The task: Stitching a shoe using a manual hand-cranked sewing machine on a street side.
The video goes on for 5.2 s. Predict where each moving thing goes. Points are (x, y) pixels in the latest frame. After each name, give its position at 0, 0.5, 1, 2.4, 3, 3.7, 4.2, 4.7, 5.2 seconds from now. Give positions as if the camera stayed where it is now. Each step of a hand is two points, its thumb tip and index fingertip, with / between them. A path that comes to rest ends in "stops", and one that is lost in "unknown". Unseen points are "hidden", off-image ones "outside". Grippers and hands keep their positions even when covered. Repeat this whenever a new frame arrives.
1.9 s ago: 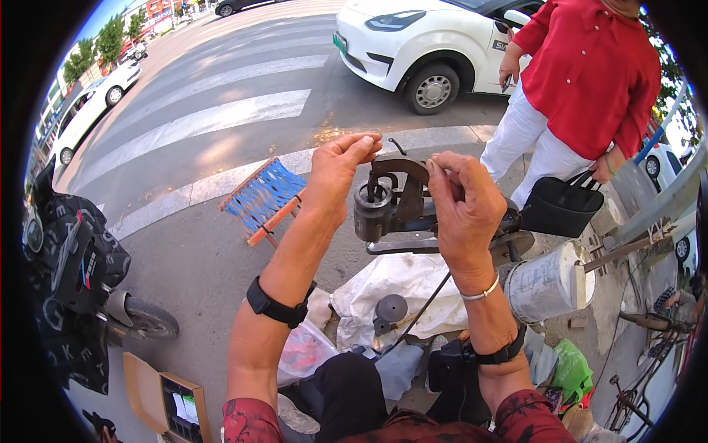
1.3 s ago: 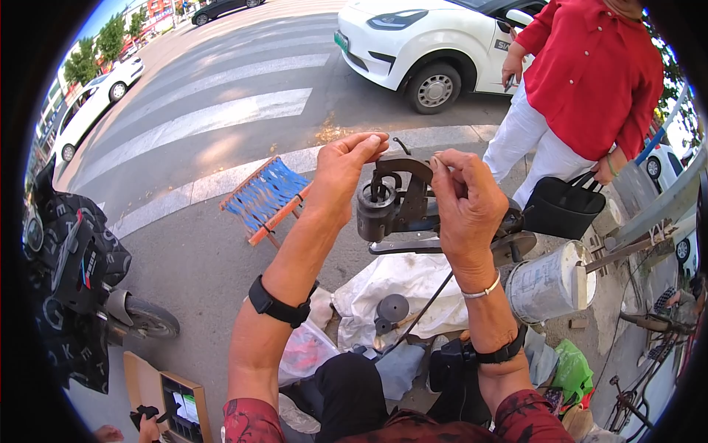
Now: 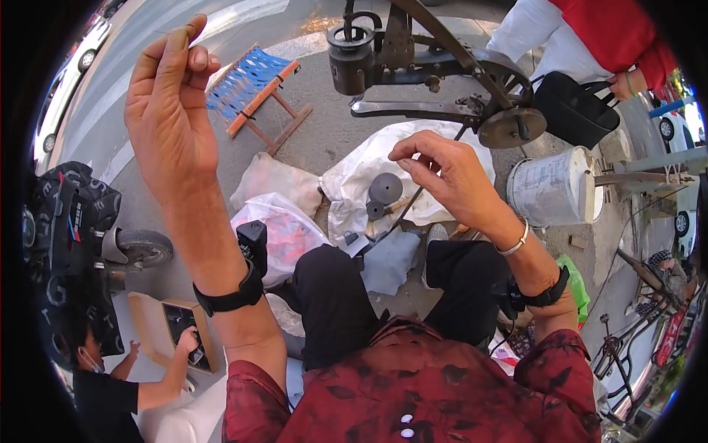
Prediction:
thin sewing thread: (190, 31) hidden hidden (234, 20) hidden hidden hidden hidden hidden
left hand: (166, 41)/(179, 28) (270, 95)/(276, 84) (244, 113)/(250, 107) (220, 30)/(231, 22) unknown
right hand: (409, 170)/(401, 161) (404, 350)/(398, 343) (400, 370)/(396, 368) (393, 297)/(381, 286) (501, 289)/(487, 281) (466, 122)/(450, 87) unknown

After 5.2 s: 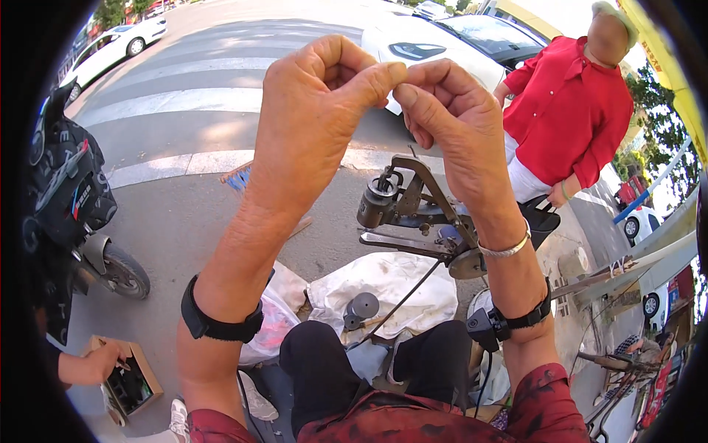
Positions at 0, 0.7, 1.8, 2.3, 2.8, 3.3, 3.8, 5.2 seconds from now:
thin sewing thread: (403, 78) (366, 71) (349, 137) (394, 128) (401, 125) (409, 126) (410, 124) (413, 136)
left hand: (401, 71)/(381, 83) (364, 61)/(362, 67) (292, 143)/(292, 150) (392, 137)/(392, 129) (391, 140)/(390, 142) (396, 157)/(396, 157) stops
right hand: (401, 90)/(399, 83) (366, 82)/(368, 84) (409, 126)/(412, 127) (397, 123)/(402, 118) (412, 111)/(416, 107) (420, 92)/(423, 95) (421, 92)/(421, 93) (426, 118)/(429, 120)

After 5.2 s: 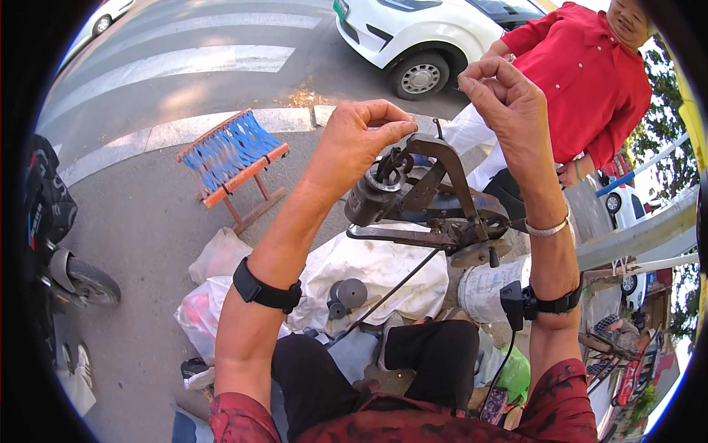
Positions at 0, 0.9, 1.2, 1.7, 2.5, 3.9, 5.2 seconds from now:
thin sewing thread: (437, 104) (426, 115) (412, 129) (417, 120) (408, 119) (352, 218) (346, 219)
left hand: (412, 128)/(412, 127) (416, 129)/(417, 130) (405, 146)/(408, 143) (419, 126)/(419, 126) (396, 126)/(401, 123) (353, 222)/(357, 208) (346, 217)/(349, 209)
right hand: (464, 80)/(465, 83) (438, 104)/(442, 99) (424, 114)/(430, 107) (425, 115)/(431, 110) (421, 112)/(426, 110) (428, 115)/(438, 109) (433, 123)/(441, 115)

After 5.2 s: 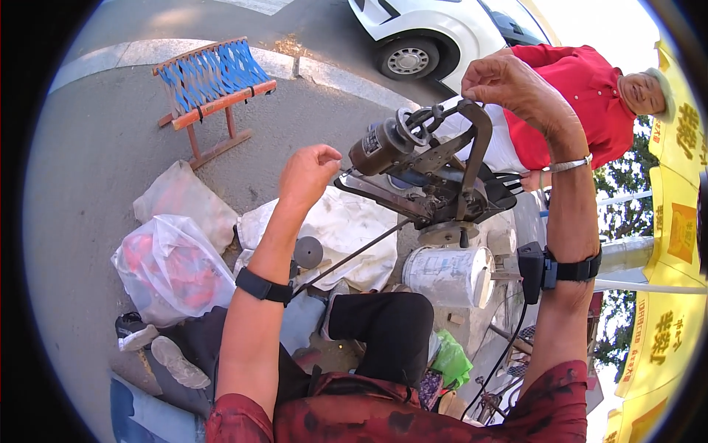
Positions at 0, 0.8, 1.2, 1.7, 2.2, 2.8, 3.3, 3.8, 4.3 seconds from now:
thin sewing thread: (342, 166) (462, 96) (452, 101) (449, 94) (448, 93) (456, 93) (353, 163) (320, 186) (336, 217)
left hand: (335, 166)/(338, 159) (343, 127)/(346, 123) (443, 99)/(443, 104) (437, 108)/(433, 105) (444, 97)/(438, 97) (385, 85)/(387, 83) (352, 170)/(351, 164) (314, 189)/(312, 188) (319, 222)/(315, 222)
right hand: (469, 97)/(474, 94) (472, 97)/(474, 94) (469, 99)/(473, 96) (458, 84)/(460, 82) (453, 89)/(456, 89) (458, 89)/(465, 92) (461, 87)/(466, 92) (451, 435)/outside (358, 232)/(349, 220)

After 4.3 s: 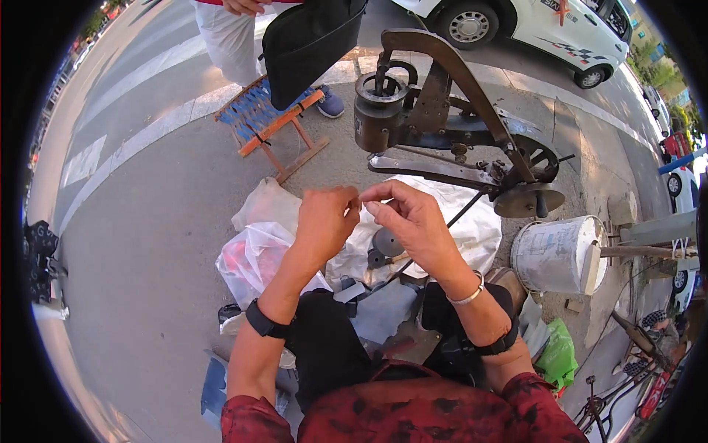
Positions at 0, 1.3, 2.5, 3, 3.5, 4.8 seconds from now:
thin sewing thread: (362, 200) (369, 161) (374, 159) (360, 167) (364, 165) (368, 162)
left hand: (355, 208)/(353, 208) (363, 179)/(366, 173) (369, 174)/(368, 171) (356, 170)/(353, 168) (358, 171)/(355, 166) (364, 168)/(359, 165)
right hand: (369, 211)/(366, 201) (394, 180)/(411, 155) (398, 194)/(397, 164) (398, 168)/(409, 153) (389, 149)/(392, 149) (475, 146)/(472, 142)

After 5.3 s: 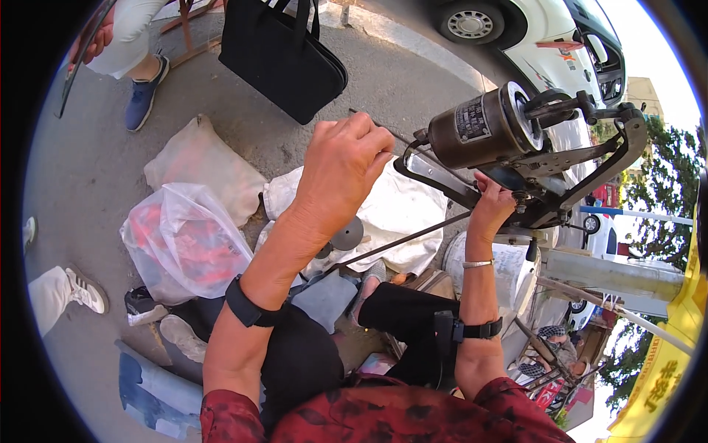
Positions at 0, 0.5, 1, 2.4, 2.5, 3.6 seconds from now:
thin sewing thread: (396, 152) (398, 144) (400, 144) (400, 145) (400, 145) (412, 152)
left hand: (386, 155)/(386, 150) (389, 152)/(389, 146) (390, 152)/(390, 146) (391, 154)/(390, 147) (391, 153)/(390, 147) (406, 157)/(404, 150)
right hand: (495, 179)/(481, 173) (495, 182)/(483, 176) (495, 181)/(484, 175) (495, 181)/(484, 177) (495, 181)/(484, 177) (419, 160)/(424, 148)

